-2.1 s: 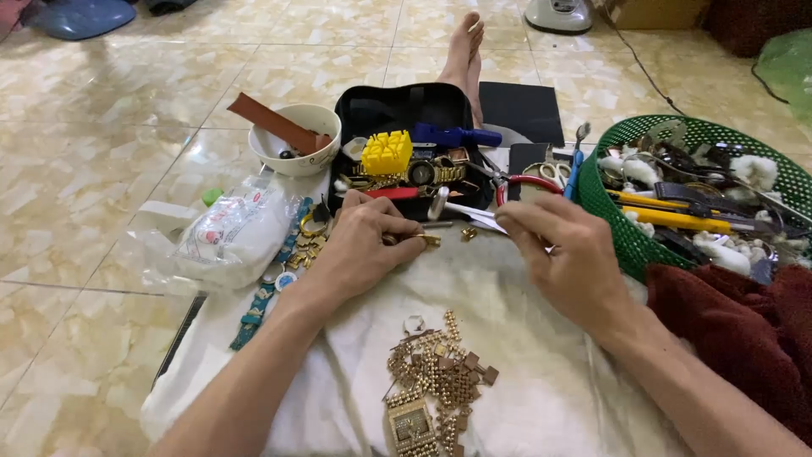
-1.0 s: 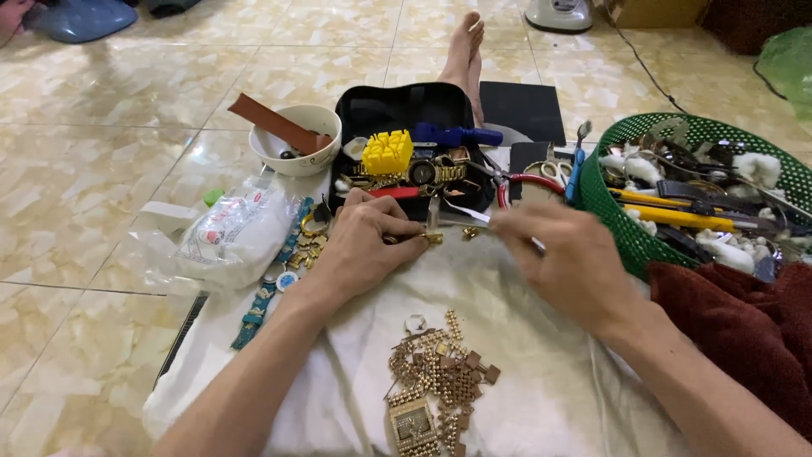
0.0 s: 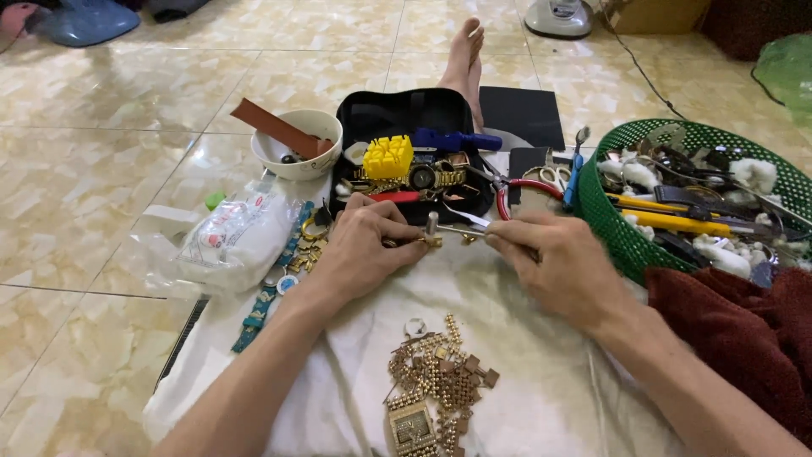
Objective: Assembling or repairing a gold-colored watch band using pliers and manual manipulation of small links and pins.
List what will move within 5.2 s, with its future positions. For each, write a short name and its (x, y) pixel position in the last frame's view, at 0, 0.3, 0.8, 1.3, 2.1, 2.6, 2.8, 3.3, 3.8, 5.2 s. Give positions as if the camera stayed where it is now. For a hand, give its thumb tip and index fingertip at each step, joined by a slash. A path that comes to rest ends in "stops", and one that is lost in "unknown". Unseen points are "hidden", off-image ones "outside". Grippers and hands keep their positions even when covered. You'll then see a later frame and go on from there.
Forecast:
small metal watchmaker's hammer: (483, 236) (489, 219) (481, 238) (487, 221) (550, 241) stops
small gold clasp piece: (468, 239) (468, 239) (468, 239) (468, 239) (472, 238) (444, 231) (434, 232) (437, 232) stops
left hand: (422, 251)/(428, 237) (421, 248)/(426, 234) (422, 252)/(427, 236) (419, 251)/(424, 236) (425, 244)/(427, 239) (426, 237)/(428, 233) stops
right hand: (493, 242)/(483, 238) (502, 220)/(486, 214) (496, 244)/(484, 240) (503, 231)/(486, 227) (478, 249)/(465, 239) (452, 239)/(440, 228) (451, 236)/(430, 228) (449, 232)/(430, 220) (446, 237)/(432, 223) (452, 243)/(442, 228)

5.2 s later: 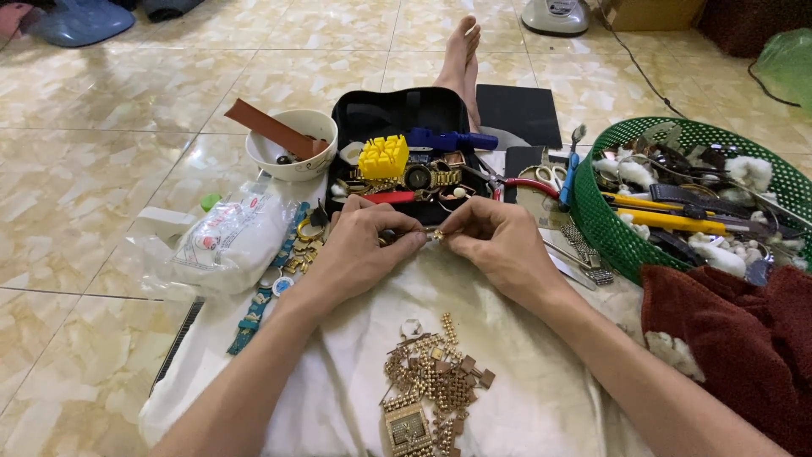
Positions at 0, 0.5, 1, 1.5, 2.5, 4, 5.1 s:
gold link-band watch with round face: (401, 235) (401, 234) (401, 235) (403, 235) (410, 212) (418, 238) (414, 237)
left hand: (419, 238)/(423, 238) (418, 238)/(424, 236) (420, 235)/(423, 237) (423, 237)/(424, 237) (407, 213)/(410, 209) (431, 245)/(431, 242) (432, 244)/(431, 240)
right hand: (447, 243)/(437, 228) (446, 242)/(442, 227) (439, 242)/(435, 228) (437, 243)/(435, 232) (380, 264)/(380, 261) (454, 232)/(439, 221) (442, 237)/(440, 213)

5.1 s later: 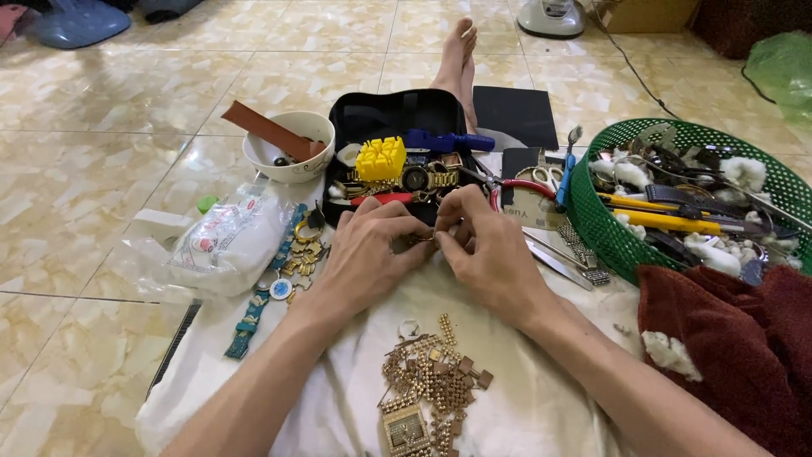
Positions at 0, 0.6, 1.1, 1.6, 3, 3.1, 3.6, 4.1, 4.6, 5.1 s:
small metal watchmaker's hammer: (532, 237) (532, 237) (532, 237) (532, 237) (496, 224) (495, 226) (498, 224) (492, 217) (488, 234) (489, 221)
right hand: (440, 239)/(438, 214) (436, 239)/(426, 226) (440, 240)/(437, 214) (436, 244)/(434, 220) (509, 225)/(501, 225) (508, 224)/(499, 224) (509, 228)/(504, 220) (509, 221)/(498, 213) (501, 234)/(491, 226) (508, 224)/(501, 220)

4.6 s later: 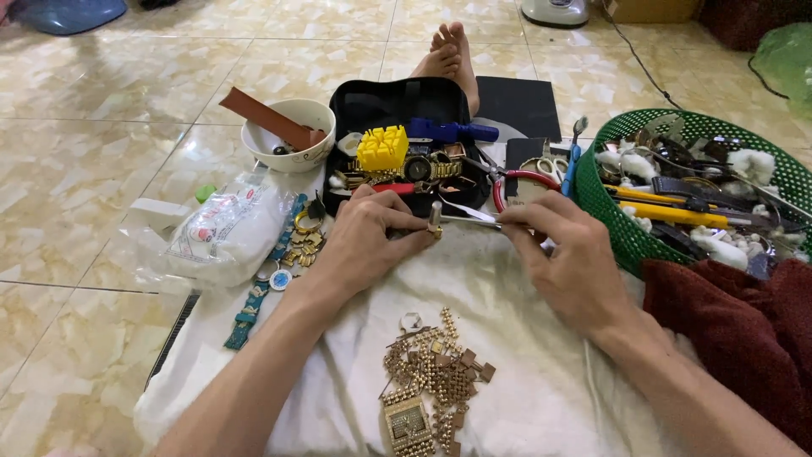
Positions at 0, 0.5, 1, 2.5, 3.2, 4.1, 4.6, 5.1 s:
small metal watchmaker's hammer: (492, 223) (493, 210) (492, 221) (501, 203) (531, 227) stops
left hand: (427, 234)/(431, 224) (425, 238)/(430, 225) (423, 239)/(429, 226) (421, 236)/(427, 226) (431, 206)/(433, 197) (387, 177)/(397, 167) (391, 185)/(395, 168) (408, 211)/(402, 158)
right hand: (505, 224)/(495, 216) (512, 213)/(505, 209) (503, 223)/(497, 219) (514, 213)/(510, 208) (442, 250)/(433, 197) (419, 270)/(413, 255) (429, 268)/(416, 246) (430, 258)/(422, 247)

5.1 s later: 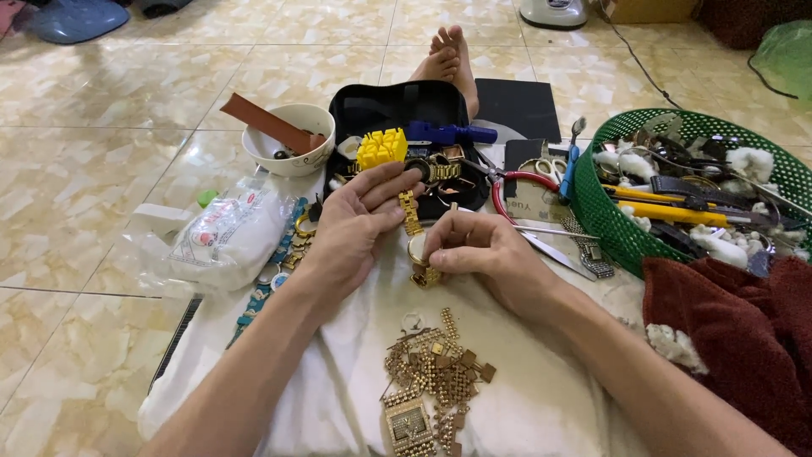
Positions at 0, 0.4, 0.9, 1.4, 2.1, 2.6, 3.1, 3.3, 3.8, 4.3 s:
gold link-band watch with round face: (420, 246) (422, 246) (434, 242) (436, 241) (440, 238) (440, 239) (440, 237) (443, 222) (446, 214) (450, 215)
left hand: (408, 213)/(401, 161) (408, 220)/(402, 160) (416, 227)/(406, 164) (416, 228)/(405, 165) (410, 220)/(398, 164) (403, 208)/(396, 165) (406, 209)/(399, 166) (411, 205)/(398, 165) (400, 209)/(398, 183) (383, 196)/(371, 177)
right hand: (429, 260)/(421, 249) (432, 259)/(423, 249) (444, 246)/(435, 241) (445, 247)/(439, 240) (451, 240)/(445, 233) (450, 241)/(444, 234) (454, 239)/(446, 233) (462, 231)/(448, 218) (469, 206)/(469, 178) (495, 194)/(477, 199)

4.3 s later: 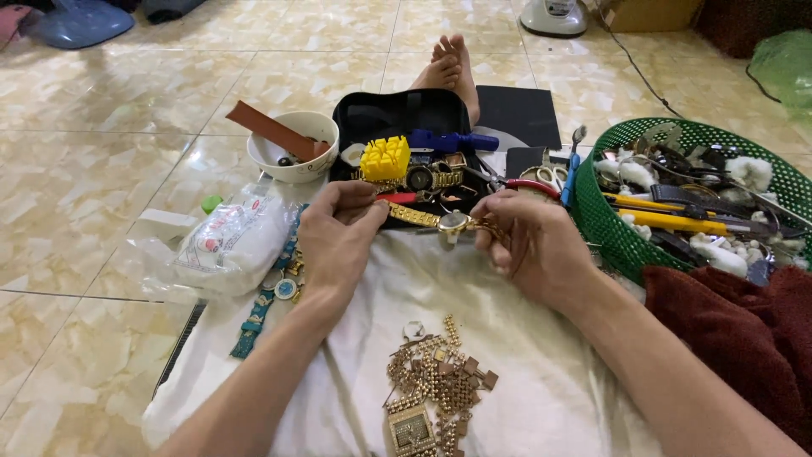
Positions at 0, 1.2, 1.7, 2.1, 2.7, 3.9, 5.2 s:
gold link-band watch with round face: (453, 223) (437, 238) (436, 241) (437, 240) (439, 246) (441, 251) (440, 242)
left hand: (386, 204)/(374, 186) (437, 235)/(436, 203) (434, 235)/(436, 190) (432, 234)/(437, 186) (439, 239)/(451, 201) (445, 241)/(445, 219) (446, 236)/(449, 218)
right hand: (497, 203)/(479, 208) (455, 228)/(458, 209) (448, 232)/(457, 214) (449, 229)/(459, 215) (451, 232)/(461, 221) (448, 237)/(444, 223) (449, 227)/(443, 217)

